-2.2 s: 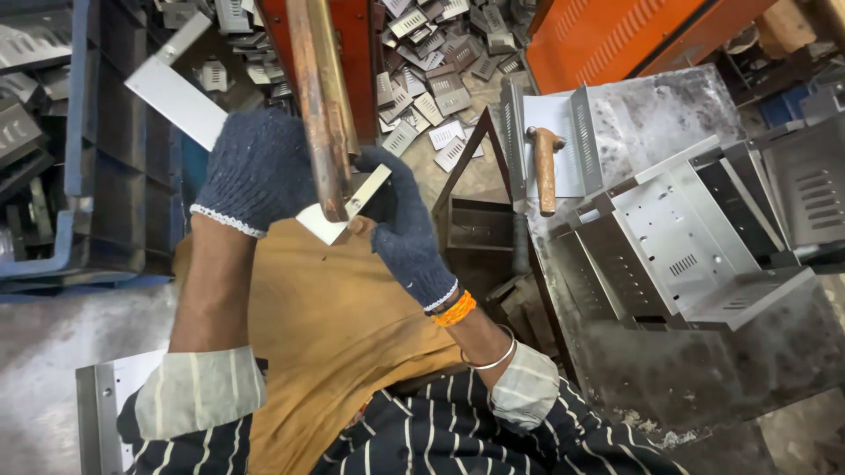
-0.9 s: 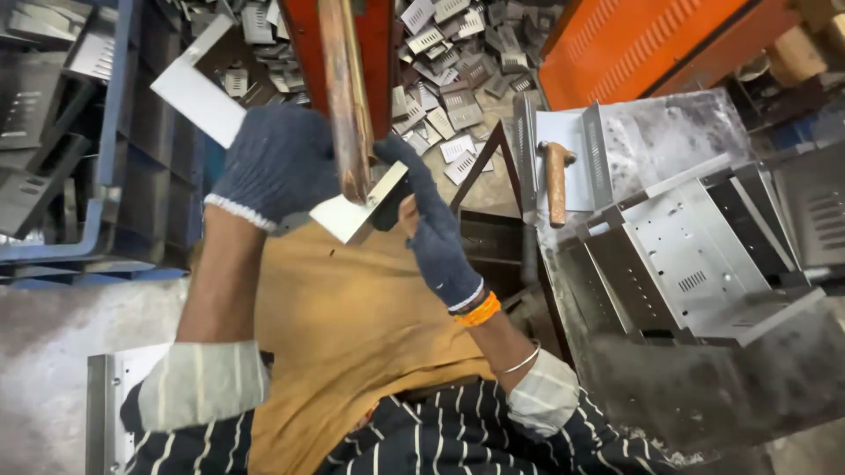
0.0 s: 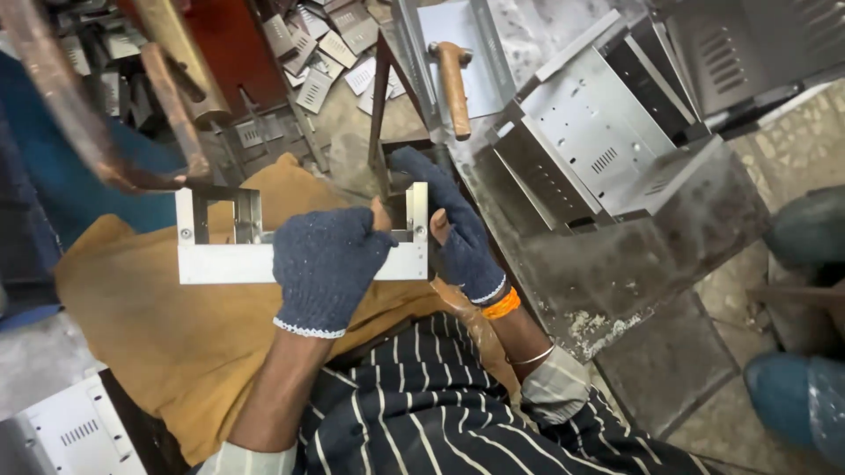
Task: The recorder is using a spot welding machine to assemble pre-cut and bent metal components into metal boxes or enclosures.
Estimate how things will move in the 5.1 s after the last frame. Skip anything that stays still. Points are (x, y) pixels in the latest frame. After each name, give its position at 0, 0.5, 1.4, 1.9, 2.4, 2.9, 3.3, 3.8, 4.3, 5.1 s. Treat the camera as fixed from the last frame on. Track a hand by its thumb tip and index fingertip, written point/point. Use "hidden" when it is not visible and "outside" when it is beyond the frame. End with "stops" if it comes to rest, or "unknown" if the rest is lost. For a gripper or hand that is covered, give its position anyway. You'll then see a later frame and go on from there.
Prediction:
bent sheet-metal enclosure with square cutout: (304, 240) (273, 263) (286, 242) (286, 244) (282, 250) (144, 272) outside (24, 157) (315, 282) (626, 145)
wooden-handled hammer: (454, 86) (446, 86) (477, 266) (460, 271) (452, 102) (433, 126) stops
left hand: (390, 218)/(368, 239) (342, 204)/(331, 241) (356, 187)/(342, 220) (356, 191)/(346, 226) (349, 196)/(341, 230) (210, 224)/(210, 254) (160, 142)/(115, 149) (181, 163)/(145, 163) (401, 256)/(386, 288) (496, 294)/(500, 276)
right hand: (437, 213)/(412, 157) (434, 124)/(454, 87) (461, 257)/(457, 250) (437, 260)/(439, 255) (437, 121)/(456, 91) (295, 225)/(270, 169) (205, 194)/(178, 101) (224, 197)/(204, 119) (430, 172)/(420, 208) (558, 171)/(592, 145)

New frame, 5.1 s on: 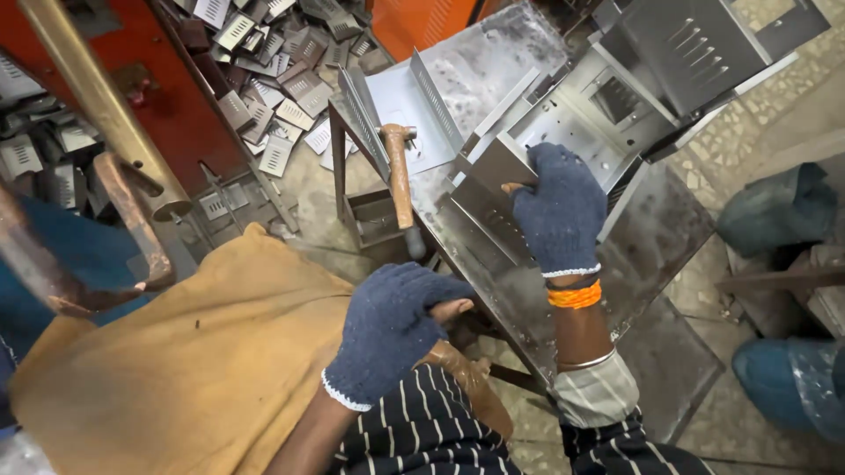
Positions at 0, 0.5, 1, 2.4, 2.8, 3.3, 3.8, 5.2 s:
wooden-handled hammer: (399, 172) (397, 167) (405, 140) (390, 144) stops
flat file with gray handle: (400, 205) (395, 197) (391, 190) (102, 251) (120, 270) (120, 266) (146, 294) (156, 324)
left hand: (461, 309)/(461, 292) (434, 309)/(421, 306) (422, 303)/(407, 304) outside/(26, 143) (13, 167)/(75, 134) (11, 172)/(75, 136) (59, 189)/(93, 162) (58, 243)/(111, 205)
right hand: (507, 187)/(531, 159) (390, 214)/(409, 177) (410, 169)/(409, 149) (243, 387)/(221, 314) (153, 337)/(141, 340) (161, 337)/(148, 342) (182, 362)/(171, 372) (196, 391)/(194, 401)

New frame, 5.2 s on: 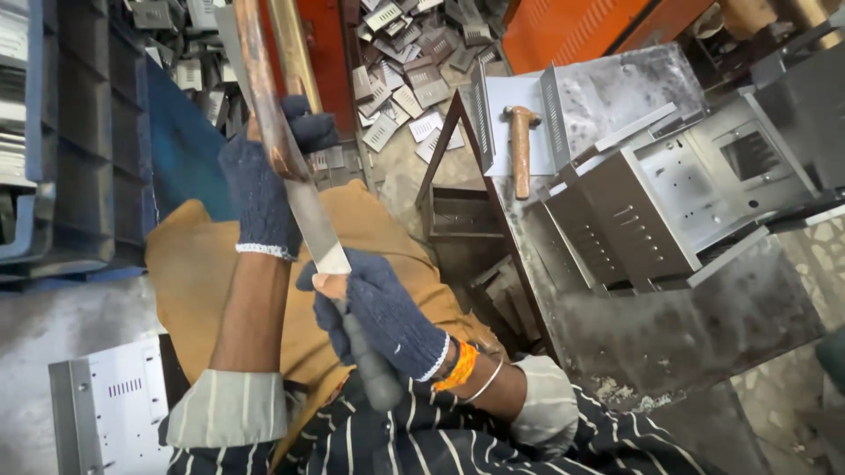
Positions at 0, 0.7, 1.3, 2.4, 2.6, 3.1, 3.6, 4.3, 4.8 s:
flat file with gray handle: (306, 211) (309, 191) (307, 201) (318, 200) (314, 167) (306, 184) (341, 152) (497, 167) (505, 154)
left hand: (251, 122)/(296, 107) (255, 74)/(295, 74) (261, 105)/(288, 95) (283, 94)/(309, 91) (276, 54)/(306, 52) (248, 70)/(302, 73) (230, 67)/(248, 54) (418, 183)/(428, 192) (416, 180)/(427, 185)
right hand: (321, 277)/(308, 287) (315, 245)/(300, 257) (313, 255)/(301, 267) (332, 267)/(318, 279) (323, 216)/(307, 230) (318, 241)/(305, 256) (356, 222)/(335, 233) (498, 188)/(510, 188) (511, 184)/(514, 170)

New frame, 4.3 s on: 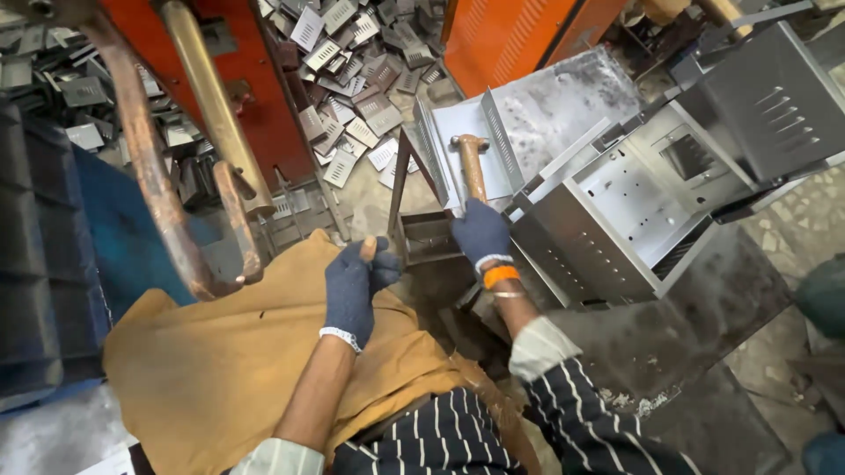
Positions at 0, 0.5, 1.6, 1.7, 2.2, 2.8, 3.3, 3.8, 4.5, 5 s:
flat file with gray handle: (452, 195) (455, 181) (444, 211) stops
bent perforated metal chassis panel: (112, 466) (112, 466) (112, 466) (112, 466) (112, 466) (112, 466) outside outside (63, 366) (380, 135)
left hand: (370, 240)/(384, 244) (366, 238)/(381, 237) (322, 262)/(337, 257) (319, 263)/(335, 260) (305, 273)/(322, 267) (120, 433)/(117, 431) outside outside outside outside
right hand: (457, 217)/(469, 213) (468, 210)/(467, 196) (415, 135)/(400, 73) (396, 143)/(388, 107) (286, 334)/(271, 239) outside outside (151, 447)/(96, 423) (226, 390)/(265, 355) (415, 186)/(407, 145)

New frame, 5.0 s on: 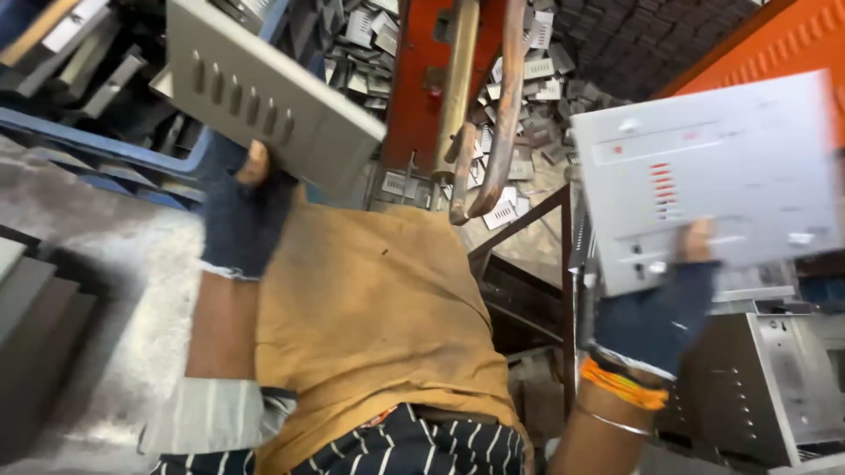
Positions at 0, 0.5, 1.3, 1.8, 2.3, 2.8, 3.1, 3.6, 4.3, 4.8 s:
bent perforated metal chassis panel: (706, 178) (524, 215) (511, 206) (523, 128) (521, 120) (542, 121) (540, 150) (545, 129) (549, 122) (538, 108)
louvered metal side panel: (271, 99) (380, 221) (416, 216) (425, 146) (427, 136) (437, 144) hidden hidden hidden hidden
left hand: (261, 145)/(252, 103) (364, 229)/(411, 224) (403, 214)/(430, 207) (454, 199)/(399, 134) (456, 188)/(407, 126) (460, 192)/(415, 133) (413, 171)/(408, 126) (435, 187)/(447, 176) (438, 192)/(446, 181) (475, 216)/(456, 157)
right hand: (704, 231)/(687, 199) (505, 270)/(521, 248) (496, 266)/(505, 240) (510, 187)/(517, 160) (506, 179)/(518, 151) (521, 182)/(531, 153) (562, 204)/(550, 180) (559, 182)/(565, 151) (561, 176)/(563, 143) (569, 145)/(557, 120)

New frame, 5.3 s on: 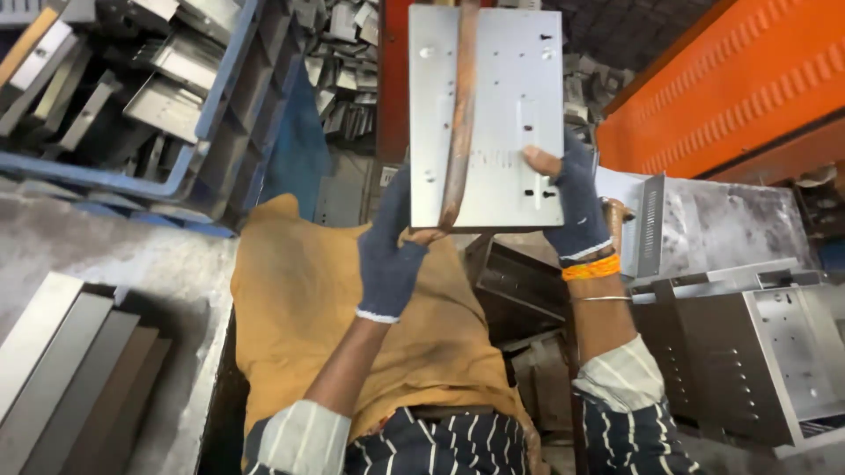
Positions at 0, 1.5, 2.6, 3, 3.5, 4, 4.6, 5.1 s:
bent perforated metal chassis panel: (486, 119) (511, 119) (508, 206) (540, 193) (533, 181) (517, 236) (370, 180) (372, 158)
louvered metal side panel: hidden hidden (427, 187) (437, 193) (435, 180) (410, 256) (302, 124) (314, 83)
left hand: (432, 227)/(403, 166) (478, 253)/(429, 175) (443, 209)/(422, 143) (448, 226)/(434, 141) (441, 205)/(432, 141) (311, 216)/(362, 196) (435, 177)/(406, 189) (444, 173)/(406, 171)
right hand: (531, 152)/(525, 120) (563, 150)/(551, 119) (484, 173)/(497, 196) (490, 183)/(508, 202) (481, 162)/(504, 191) (469, 224)/(496, 255) (475, 243)/(495, 174) (454, 228)/(486, 155)

